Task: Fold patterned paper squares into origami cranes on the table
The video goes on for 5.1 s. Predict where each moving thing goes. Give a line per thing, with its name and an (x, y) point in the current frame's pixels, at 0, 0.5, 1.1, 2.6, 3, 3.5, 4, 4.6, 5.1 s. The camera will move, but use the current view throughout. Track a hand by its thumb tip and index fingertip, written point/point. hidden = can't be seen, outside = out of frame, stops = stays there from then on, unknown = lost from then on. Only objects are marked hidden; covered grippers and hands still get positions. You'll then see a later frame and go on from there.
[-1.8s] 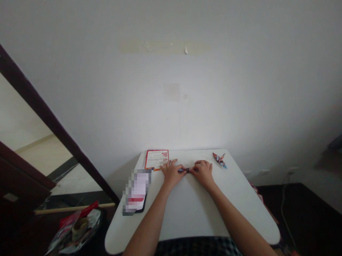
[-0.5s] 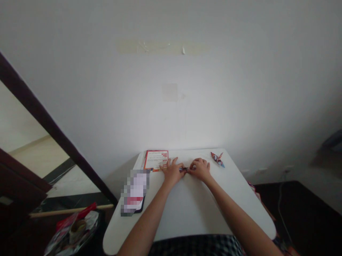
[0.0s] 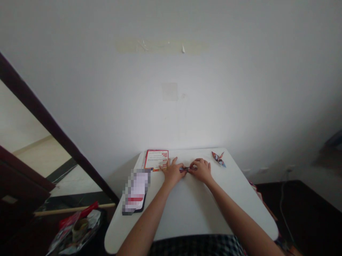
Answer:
partly folded patterned paper crane: (186, 169) (186, 169) (186, 169) (187, 168) (187, 168) (188, 163) (186, 162) (188, 163) (188, 165)
left hand: (186, 172)/(185, 168) (185, 172)/(184, 167) (184, 172)/(184, 168) (184, 172)/(185, 168) (183, 171)/(185, 168) (181, 164)/(181, 162) (185, 166)/(185, 163) (187, 166)/(187, 165) (187, 166)/(188, 165)

